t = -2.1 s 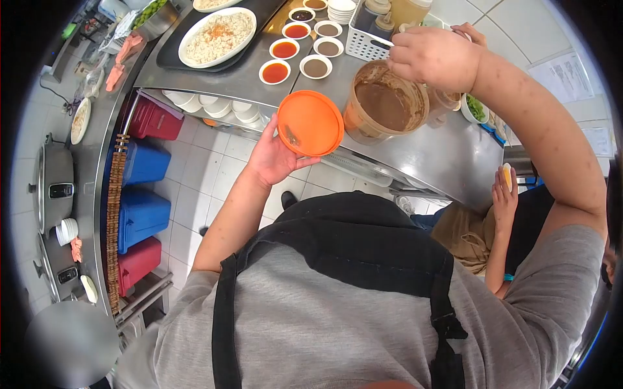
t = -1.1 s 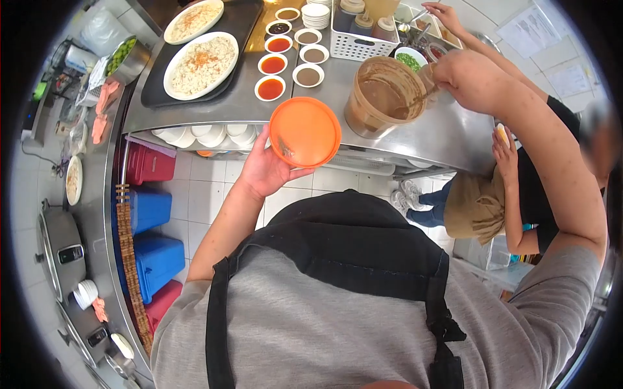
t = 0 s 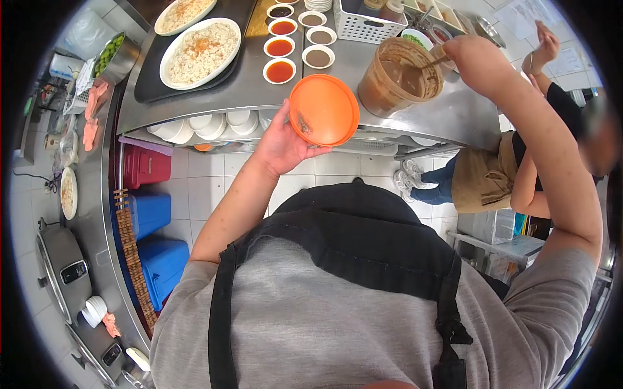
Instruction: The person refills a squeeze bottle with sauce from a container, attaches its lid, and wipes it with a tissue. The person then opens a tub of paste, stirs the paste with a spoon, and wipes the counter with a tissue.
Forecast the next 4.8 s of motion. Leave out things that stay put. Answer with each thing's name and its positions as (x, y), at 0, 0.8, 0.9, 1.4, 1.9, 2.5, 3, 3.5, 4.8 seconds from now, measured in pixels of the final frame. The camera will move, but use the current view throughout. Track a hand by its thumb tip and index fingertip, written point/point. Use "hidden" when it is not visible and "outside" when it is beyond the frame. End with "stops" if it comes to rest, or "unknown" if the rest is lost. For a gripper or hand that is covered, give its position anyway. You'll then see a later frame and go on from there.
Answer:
orange round lid: (324, 110) (337, 92) (339, 92) (341, 90) (342, 87) (341, 90) (344, 87) (345, 84) (345, 71)
sauce-coated metal spoon: (429, 66) (425, 54) (420, 51) (419, 41) (429, 39) (440, 57) (461, 78) (455, 78) (438, 75)
left hand: (286, 99)/(320, 104) (300, 79)/(333, 84) (301, 80)/(333, 84) (298, 81)/(335, 83) (298, 79)/(336, 79) (296, 83)/(335, 83) (299, 77)/(337, 81) (300, 73)/(338, 78) (303, 62)/(337, 66)
right hand: (456, 59)/(454, 56) (439, 36)/(438, 36) (434, 30)/(434, 32) (431, 24)/(430, 24) (448, 23)/(444, 22) (478, 58)/(473, 55) (484, 106)/(482, 93) (477, 111)/(476, 94) (460, 103)/(461, 93)

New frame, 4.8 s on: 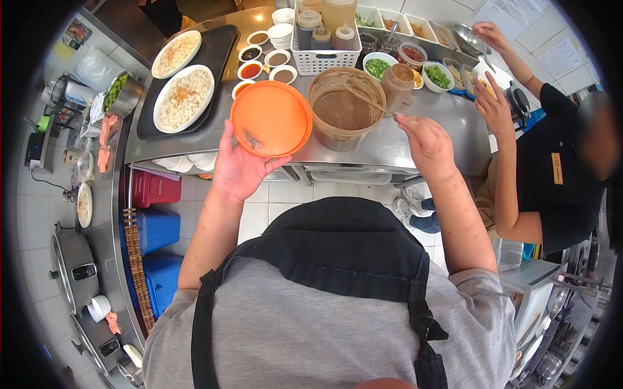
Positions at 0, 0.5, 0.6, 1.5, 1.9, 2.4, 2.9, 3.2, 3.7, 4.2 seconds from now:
orange round lid: (272, 119) (272, 117) (271, 116) (269, 114) (270, 114) (268, 114) (268, 120) (269, 126) (272, 138) (277, 138)
sauce-coated metal spoon: (372, 103) (363, 117) (364, 117) (387, 99) (388, 96) (376, 88) (360, 76) (368, 82) (360, 113) (335, 100)
right hand: (405, 129)/(399, 118) (408, 140)/(402, 132) (410, 139)/(405, 131) (411, 114)/(407, 107) (411, 109)/(407, 102) (414, 101)/(396, 90) (406, 80)/(385, 73) (406, 78)/(391, 75) (382, 90)/(382, 92) (346, 95)/(346, 93)

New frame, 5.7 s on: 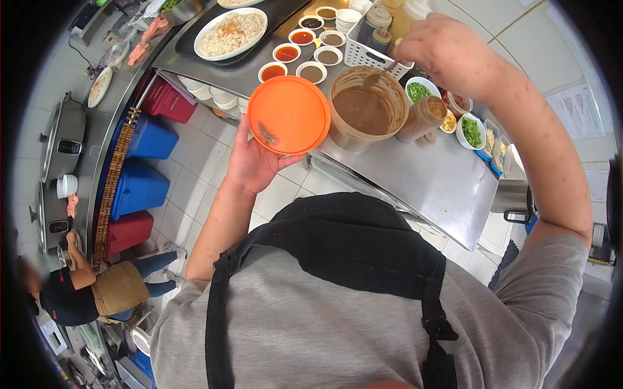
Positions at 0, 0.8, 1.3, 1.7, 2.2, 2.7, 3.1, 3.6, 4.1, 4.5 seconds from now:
orange round lid: (289, 115) (291, 119) (295, 117) (311, 117) (321, 119) (326, 121) (322, 119) (319, 117) (316, 121) (311, 122)
sauce-coated metal spoon: (384, 72) (379, 76) (404, 108) (403, 89) (424, 90) (407, 100) (393, 108) (404, 100) (387, 96) (407, 120)
left hand: (242, 113)/(285, 110) (247, 117)/(288, 114) (253, 113)/(289, 112) (270, 110)/(306, 111) (280, 110)/(315, 113) (288, 114)/(320, 114) (283, 110)/(317, 113) (280, 106)/(314, 109) (277, 109)/(311, 113) (272, 111)/(307, 115)
right hand: (423, 63)/(410, 59) (420, 78)/(401, 71) (434, 98)/(421, 91) (423, 86)/(418, 82) (443, 84)/(438, 83) (441, 84)/(435, 79) (415, 104)/(410, 101) (432, 98)/(430, 93) (402, 85)/(398, 83) (411, 106)/(407, 105)

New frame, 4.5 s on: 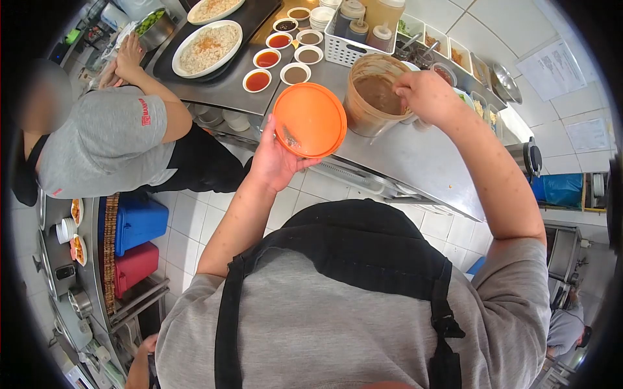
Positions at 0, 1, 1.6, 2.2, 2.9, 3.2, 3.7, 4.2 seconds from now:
orange round lid: (310, 120) (316, 130) (316, 137) (316, 126) (306, 114) (302, 115) (306, 117) (358, 118)
clear plastic tub of brown sauce: (378, 94) (378, 94) (378, 94) (378, 94) (378, 94) (381, 93) (387, 105) (452, 159)
sauce-coated metal spoon: (402, 103) (381, 82) (401, 93) (402, 92) (408, 98) (402, 103) (406, 117) (466, 166)
left hand: (271, 114)/(304, 114) (272, 130)/(308, 122) (272, 147)/(308, 131) (275, 134)/(309, 122) (265, 113)/(301, 108) (262, 112)/(297, 109) (270, 109)/(299, 112) (335, 103)/(326, 110)
right hand: (403, 89)/(399, 89) (394, 69)/(391, 70) (405, 72)/(403, 71) (408, 68)/(406, 67) (423, 86)/(422, 90) (418, 96)/(421, 98) (417, 112)/(422, 105) (480, 161)/(481, 149)

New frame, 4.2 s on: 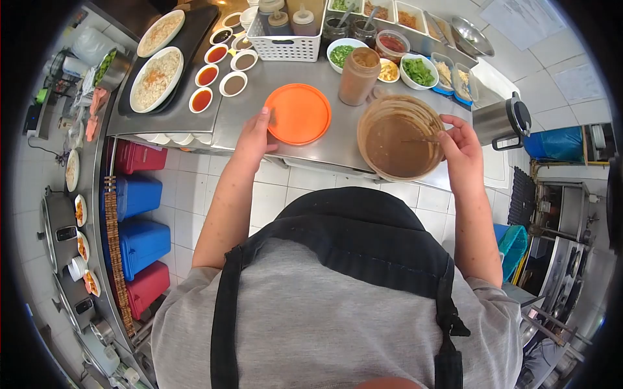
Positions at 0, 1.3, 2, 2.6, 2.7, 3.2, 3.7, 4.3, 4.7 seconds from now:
clear plastic tub of brown sauce: (400, 137) (443, 90) (439, 86) stops
sauce-coated metal spoon: (422, 141) (465, 84) (459, 77) (457, 75) stops
left hand: (265, 107)/(267, 113) (442, 138)/(415, 101) (444, 131)/(427, 100) (444, 129)/(432, 104) (444, 129)/(433, 104) (446, 128)/(435, 105) stops
right hand: (439, 133)/(439, 118) (478, 68)/(473, 56) (468, 55)/(464, 44) (464, 51)/(459, 40) (463, 50)/(459, 39) (462, 50)/(457, 38) (462, 48)/(458, 36) stops

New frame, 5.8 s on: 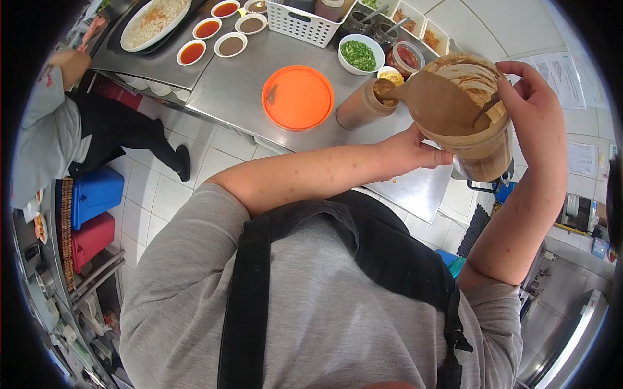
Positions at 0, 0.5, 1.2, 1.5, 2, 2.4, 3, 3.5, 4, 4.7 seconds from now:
clear plastic tub of brown sauce: (465, 114) (466, 113) (465, 114) (465, 114) (464, 113) (463, 114) (470, 115) (469, 118) (473, 130) (475, 174)
sauce-coated metal spoon: (487, 107) (486, 108) (486, 107) (488, 107) (487, 106) (487, 106) (492, 118) (486, 123) (492, 138) hidden
open squeeze bottle of brown sauce: (367, 104) (367, 104) (367, 104) (367, 104) (367, 104) (367, 104) (367, 104) (367, 104) (389, 101) (341, 124)
left hand: (451, 156)/(451, 138) (452, 157)/(452, 139) (452, 158)/(453, 133) (453, 162)/(449, 128) (451, 157)/(453, 136) (452, 158)/(453, 139) (453, 171)/(438, 131) (392, 125)/(375, 70) (401, 130)/(388, 79) (360, 153)/(344, 104)
right hand: (502, 83)/(500, 69) (502, 84)/(501, 68) (501, 82)/(502, 67) (501, 82)/(502, 67) (501, 81)/(500, 66) (501, 79)/(501, 65) (516, 102)/(513, 87) (512, 115)/(510, 102) (515, 137)/(513, 123) (493, 147)/(501, 131)

